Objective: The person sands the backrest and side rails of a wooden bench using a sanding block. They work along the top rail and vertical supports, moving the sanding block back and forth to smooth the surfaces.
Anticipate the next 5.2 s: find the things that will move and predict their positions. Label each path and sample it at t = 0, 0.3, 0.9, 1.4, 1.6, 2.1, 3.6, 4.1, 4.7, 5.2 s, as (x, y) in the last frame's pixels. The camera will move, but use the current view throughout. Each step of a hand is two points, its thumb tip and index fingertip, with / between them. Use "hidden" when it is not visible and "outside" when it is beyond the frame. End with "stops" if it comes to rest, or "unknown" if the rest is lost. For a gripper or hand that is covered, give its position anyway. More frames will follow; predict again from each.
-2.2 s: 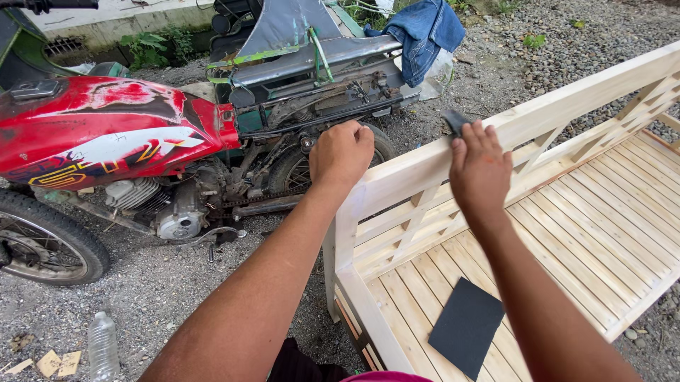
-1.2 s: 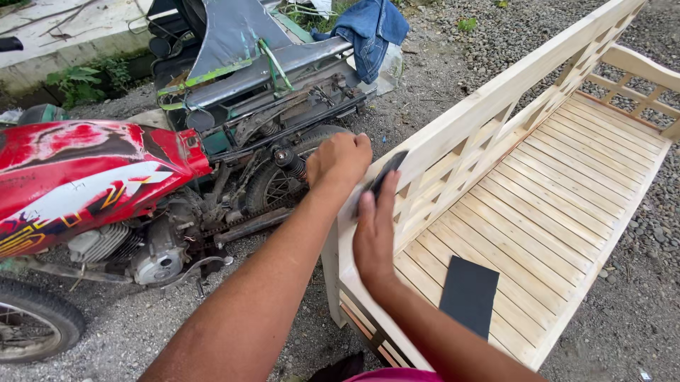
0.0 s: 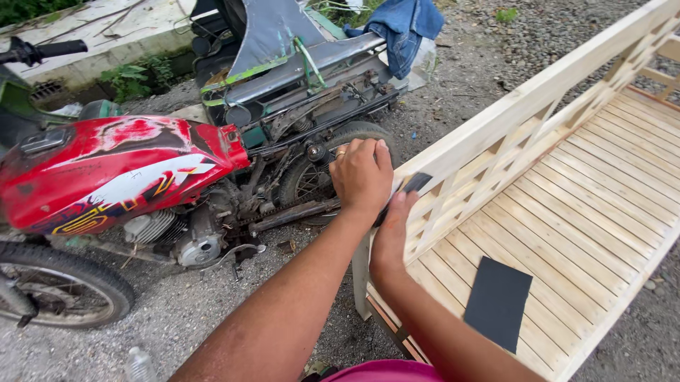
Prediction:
sanding block wrapped in black sandpaper: (408, 191) (462, 155) (472, 144) (470, 140) (472, 137) (476, 132) (434, 150) (441, 150) (442, 148) (397, 170)
left hand: (381, 143)/(379, 152) (377, 147)/(372, 157) (370, 144)/(365, 154) (368, 149)/(360, 158) (364, 152)/(357, 161) (362, 158)/(341, 143) (352, 155)/(345, 160) (350, 154)/(344, 160) (347, 155)/(341, 160) (345, 153)/(339, 159)
right hand: (404, 196)/(414, 190) (461, 156)/(459, 156) (464, 147)/(468, 150) (454, 144)/(467, 146) (461, 141)/(468, 143) (473, 136)/(471, 138) (420, 152)/(435, 156) (425, 154)/(434, 156) (439, 150)/(439, 150) (383, 186)/(400, 172)

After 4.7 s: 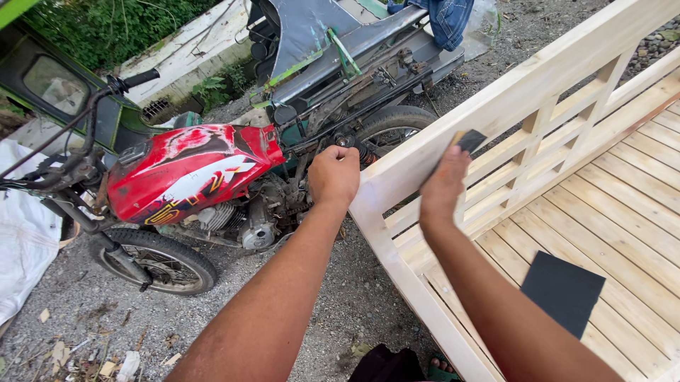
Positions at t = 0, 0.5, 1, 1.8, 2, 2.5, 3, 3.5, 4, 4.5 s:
sanding block wrapped in black sandpaper: (463, 146) (401, 168) (397, 172) (398, 173) (412, 159) (403, 166) (463, 137) (421, 150) (467, 158) (458, 163)
left hand: (353, 151)/(350, 156) (352, 149)/(349, 155) (352, 148)/(349, 153) (355, 147)/(352, 153) (355, 150)/(352, 155) (353, 149)/(351, 153) (347, 150)/(345, 154) (345, 149)/(344, 152) (399, 184)/(378, 173) (400, 192)/(374, 179)
right hand: (453, 149)/(465, 149) (380, 184)/(410, 172) (377, 188)/(406, 175) (371, 188)/(404, 179) (385, 171)/(419, 163) (376, 179)/(411, 169) (449, 141)/(462, 144) (394, 158)/(429, 152) (477, 159)/(468, 161) (445, 173)/(458, 166)

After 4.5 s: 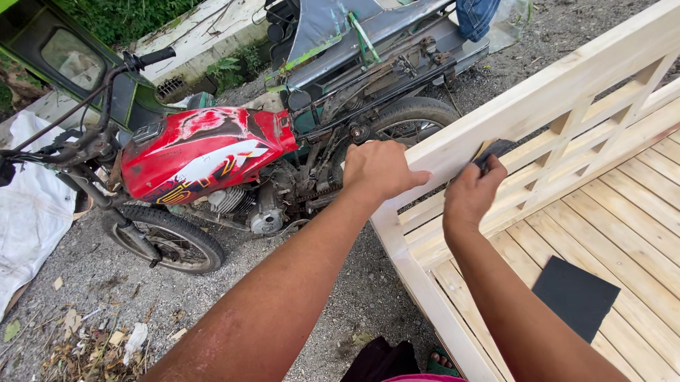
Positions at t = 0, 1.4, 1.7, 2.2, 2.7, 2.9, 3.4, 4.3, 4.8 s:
sanding block wrapped in black sandpaper: (490, 155) (456, 190) (488, 187) (499, 175) (541, 143) (465, 189) (535, 149) (452, 202) (476, 184)
right hand: (475, 165)/(489, 159) (460, 187)/(468, 184) (481, 181)/(471, 177) (500, 172)/(495, 169) (538, 140)/(530, 135) (458, 188)/(473, 186) (536, 142)/(529, 139) (448, 199)/(456, 197) (466, 188)/(467, 184)

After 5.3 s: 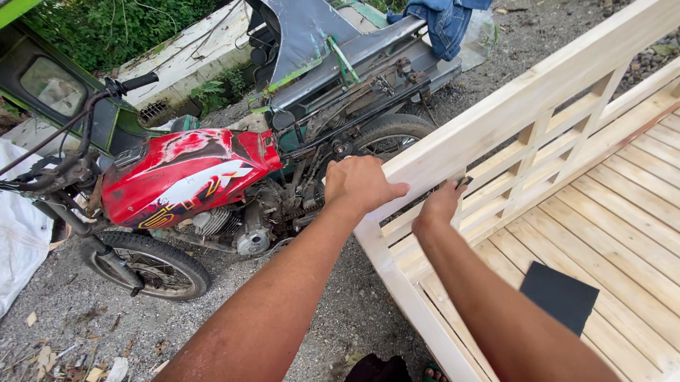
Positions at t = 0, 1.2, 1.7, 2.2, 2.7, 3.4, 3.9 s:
sanding block wrapped in black sandpaper: (461, 183) (472, 173) (418, 208) (428, 205) (450, 180) (436, 200) (431, 205)
left hand: (409, 192)/(380, 180) (407, 191)/(378, 179) (402, 191)/(372, 178) (396, 190)/(371, 178) (398, 189)/(369, 178) (395, 191)/(365, 181) (392, 193)/(362, 184)
right hand: (455, 183)/(464, 177) (467, 171)/(468, 166) (412, 206)/(424, 197) (423, 207)/(423, 201) (443, 184)/(450, 172) (447, 193)/(437, 190) (425, 205)/(428, 200)

